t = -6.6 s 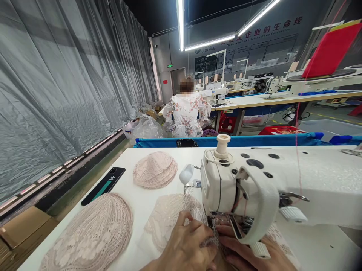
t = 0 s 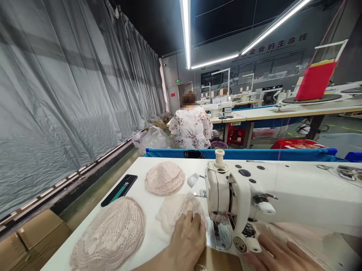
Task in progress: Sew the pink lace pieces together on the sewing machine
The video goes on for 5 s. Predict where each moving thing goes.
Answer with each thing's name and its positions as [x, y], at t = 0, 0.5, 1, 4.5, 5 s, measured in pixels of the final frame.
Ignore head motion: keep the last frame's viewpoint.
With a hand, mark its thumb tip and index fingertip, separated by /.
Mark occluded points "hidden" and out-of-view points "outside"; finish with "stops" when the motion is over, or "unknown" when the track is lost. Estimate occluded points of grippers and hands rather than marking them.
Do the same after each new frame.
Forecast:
pink lace piece: hidden outside [221, 255] [222, 238] [231, 247]

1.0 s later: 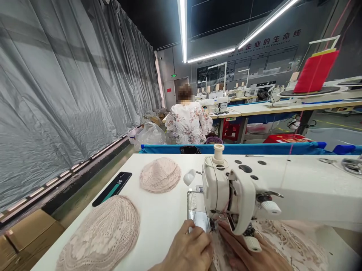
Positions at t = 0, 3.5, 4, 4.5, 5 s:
pink lace piece: [218, 252] [219, 235] [228, 244] outside outside
left hand: [214, 245]/[211, 246] [214, 249]/[214, 243] outside/[228, 255] unknown

